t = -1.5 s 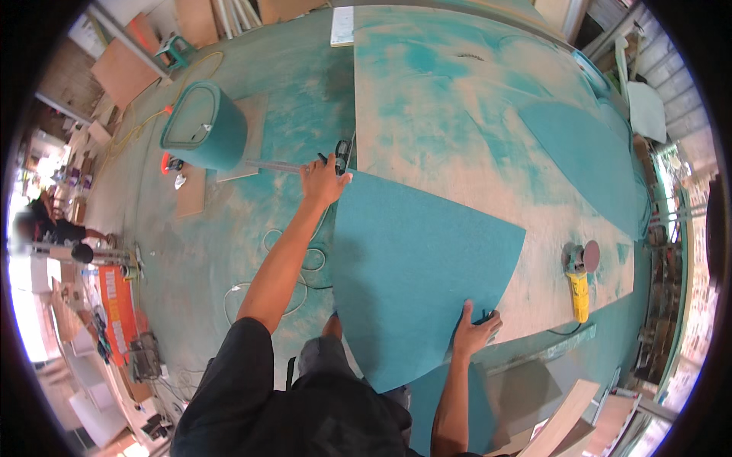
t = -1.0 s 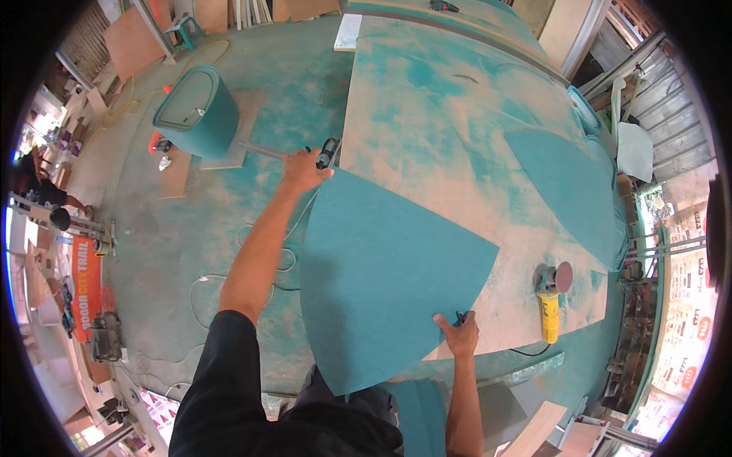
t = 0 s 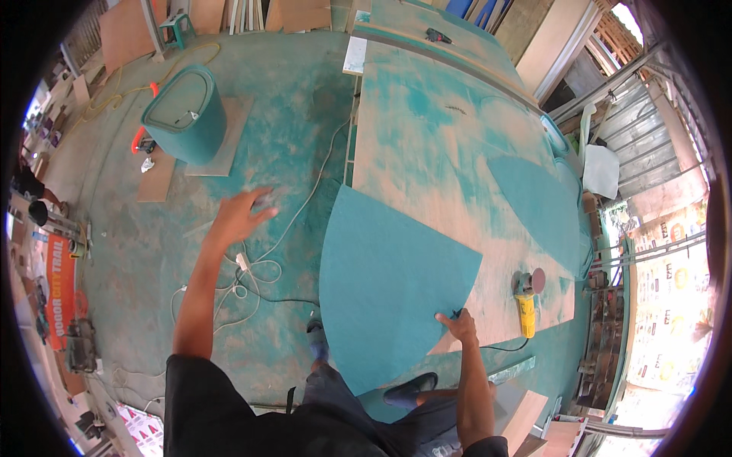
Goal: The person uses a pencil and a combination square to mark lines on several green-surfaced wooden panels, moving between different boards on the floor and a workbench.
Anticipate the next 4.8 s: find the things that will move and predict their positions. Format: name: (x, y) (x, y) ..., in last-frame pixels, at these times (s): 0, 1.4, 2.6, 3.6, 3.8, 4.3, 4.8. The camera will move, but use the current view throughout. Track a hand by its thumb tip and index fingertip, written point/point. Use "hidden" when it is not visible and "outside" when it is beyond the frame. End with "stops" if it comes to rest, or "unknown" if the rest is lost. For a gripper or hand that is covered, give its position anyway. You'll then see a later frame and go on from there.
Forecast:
combination square: (263, 203) (240, 296) (310, 178) stops
dark pencil: (456, 314) (298, 311) (394, 232) (357, 199) stops
left hand: (275, 211)/(267, 192) (263, 326)/(270, 329) (326, 192)/(324, 195) stops
right hand: (436, 318)/(458, 315) (280, 308)/(280, 307) (386, 219)/(380, 217) (352, 197)/(353, 194) stops

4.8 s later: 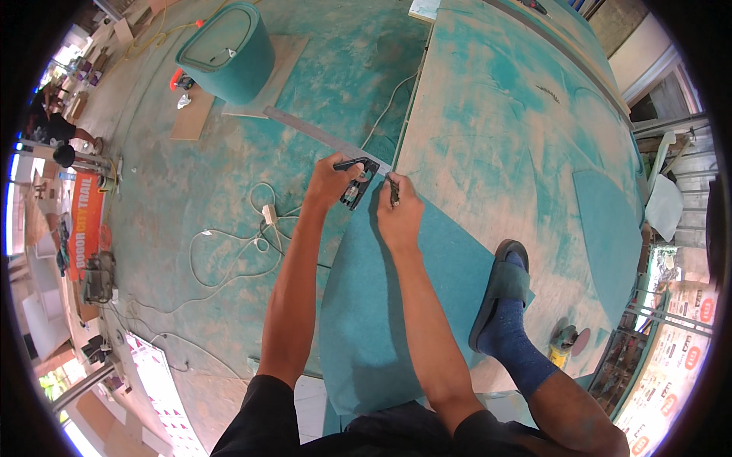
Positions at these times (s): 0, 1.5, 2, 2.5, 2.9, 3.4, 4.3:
combination square: (341, 145) (297, 234) (288, 269) (285, 287) (286, 317) (293, 355) (286, 313)
dark pencil: (393, 190) (358, 276) (348, 303) (348, 318) (346, 344) (349, 378) (371, 338)
left hand: (360, 168)/(359, 168) (322, 255)/(319, 255) (314, 288)/(312, 287) (314, 304)/(313, 301) (314, 330)/(313, 326) (320, 366)/(320, 365) (304, 326)/(303, 326)
right hand: (387, 185)/(392, 178) (351, 270)/(353, 259) (341, 299)/(344, 288) (341, 314)/(342, 303) (339, 339)/(338, 329) (342, 374)/(339, 362) (371, 330)/(358, 338)

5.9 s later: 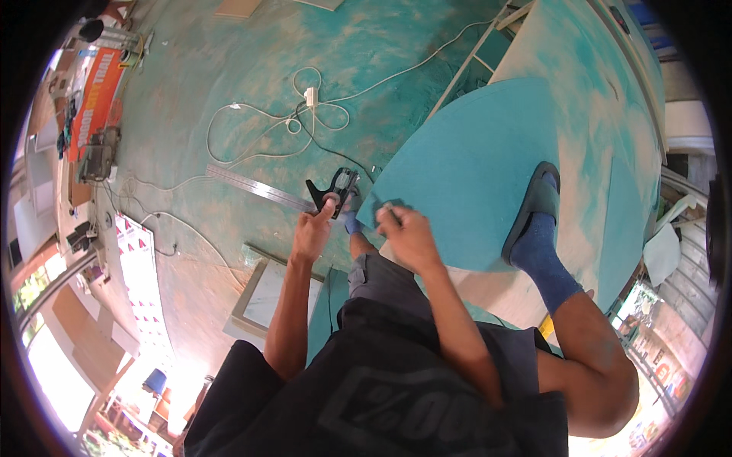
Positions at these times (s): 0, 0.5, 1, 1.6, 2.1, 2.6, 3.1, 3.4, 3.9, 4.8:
combination square: (286, 199) (315, 191) (314, 193) (313, 204) (312, 200) (322, 181) (329, 166) (334, 149) (356, 121) (338, 151)
dark pencil: (393, 216) (414, 221) (394, 224) (389, 227) (389, 226) (393, 212) (403, 197) (410, 184) (427, 161) (409, 188)
left hand: (332, 200)/(341, 199) (352, 190)/(361, 195) (353, 191)/(359, 192) (349, 200)/(355, 201) (350, 196)/(359, 198) (362, 180)/(367, 193) (369, 169)/(373, 180) (377, 154)/(379, 167) (399, 130)/(397, 142) (379, 156)/(375, 174)
right hand: (380, 215)/(381, 223) (402, 211)/(397, 228) (379, 224)/(378, 222) (377, 229)/(376, 228) (376, 227)/(376, 225) (381, 212)/(383, 210) (390, 200)/(392, 196) (396, 187)/(399, 183) (414, 159)/(416, 160) (397, 187)/(398, 186)

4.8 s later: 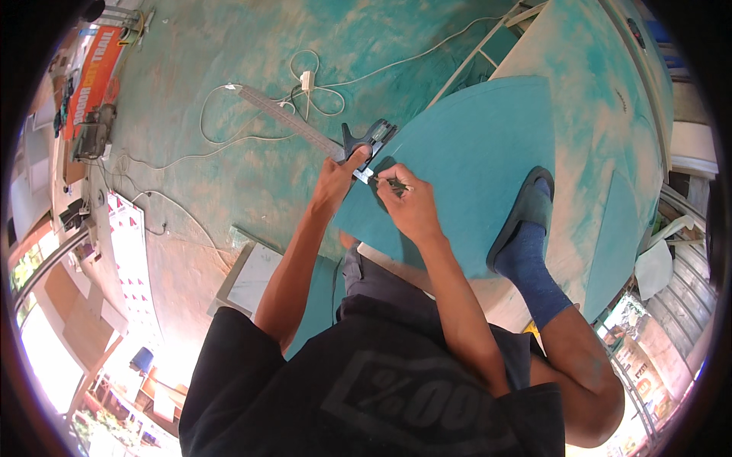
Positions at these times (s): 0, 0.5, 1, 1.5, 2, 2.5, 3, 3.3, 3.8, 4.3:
teal curved wooden panel: (463, 181) (463, 181) (463, 181) (493, 175) (509, 197) (494, 196) (444, 216) stops
combination square: (323, 142) (302, 189) (284, 209) (336, 98) (375, 120) (345, 165) (312, 228) (314, 223) (346, 165) (320, 163)
dark pencil: (393, 184) (372, 220) (445, 223) (432, 226) (493, 224) (533, 235) (540, 186) (690, 179) hidden hidden
left hand: (365, 149)/(361, 167) (340, 187)/(346, 194) (313, 204)/(328, 204) (329, 96)/(343, 98) (403, 123)/(408, 132) (370, 168)/(375, 173) (347, 235)/(353, 228) (347, 224)/(354, 228) (383, 191)/(379, 194) (358, 179)/(364, 186)
right hand: (381, 183)/(383, 182) (360, 222)/(363, 215) (425, 220)/(422, 215) (434, 234)/(445, 221) (482, 220)/(514, 217) (508, 232)/(543, 237) (527, 203)/(545, 196) (672, 191)/(672, 207) (524, 331)/(513, 328) (491, 300)/(484, 294)

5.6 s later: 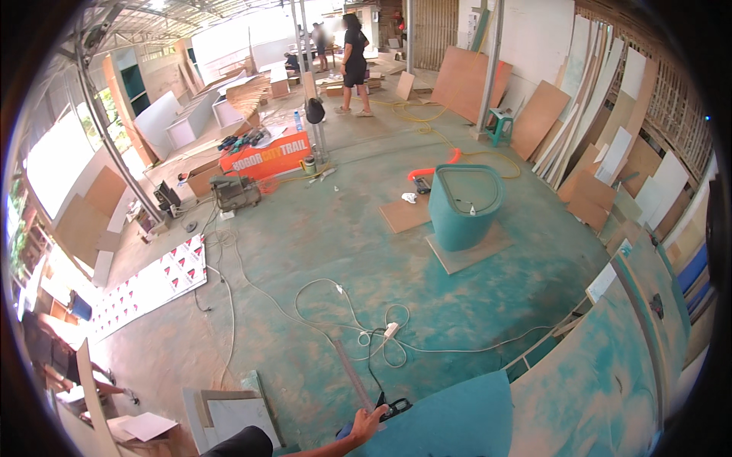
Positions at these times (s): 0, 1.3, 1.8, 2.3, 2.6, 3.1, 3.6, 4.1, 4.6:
combination square: (361, 394) (461, 389) (475, 387) (464, 346) (485, 341) stops
dark pencil: hidden (466, 445) (504, 434) (509, 411) (515, 425) (515, 404) (504, 387) stops
left hand: (385, 408)/(378, 421) (467, 403)/(460, 416) (473, 407)/(457, 398) (469, 367)/(467, 367) (484, 357)/(480, 361) (486, 363)/(483, 366) stops
right hand: outside (450, 445)/(476, 416) (491, 423)/(486, 411) (496, 407)/(492, 401) (506, 423)/(495, 423) (512, 400)/(509, 396) (500, 388)/(501, 382) stops

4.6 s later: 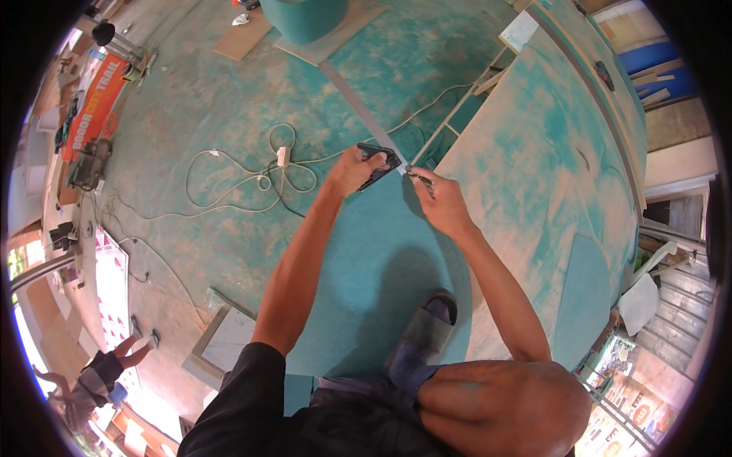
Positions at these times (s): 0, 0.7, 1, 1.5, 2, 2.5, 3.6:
combination square: (373, 127) (346, 145) (336, 160) (328, 172) (323, 188) (316, 210) (321, 186)
dark pencil: (421, 179) (398, 194) (386, 204) (380, 208) (374, 213) (362, 226) (446, 152)
left hand: (383, 157)/(382, 160) (358, 174)/(360, 175) (346, 187)/(348, 188) (341, 195)/(342, 198) (340, 205)/(340, 209) (333, 219)/(335, 222) (333, 198)/(336, 200)
right hand: (416, 182)/(413, 170) (392, 198)/(391, 187) (381, 208)/(378, 197) (377, 211)/(373, 201) (372, 215)/(367, 203) (365, 229)/(360, 220) (444, 150)/(434, 151)

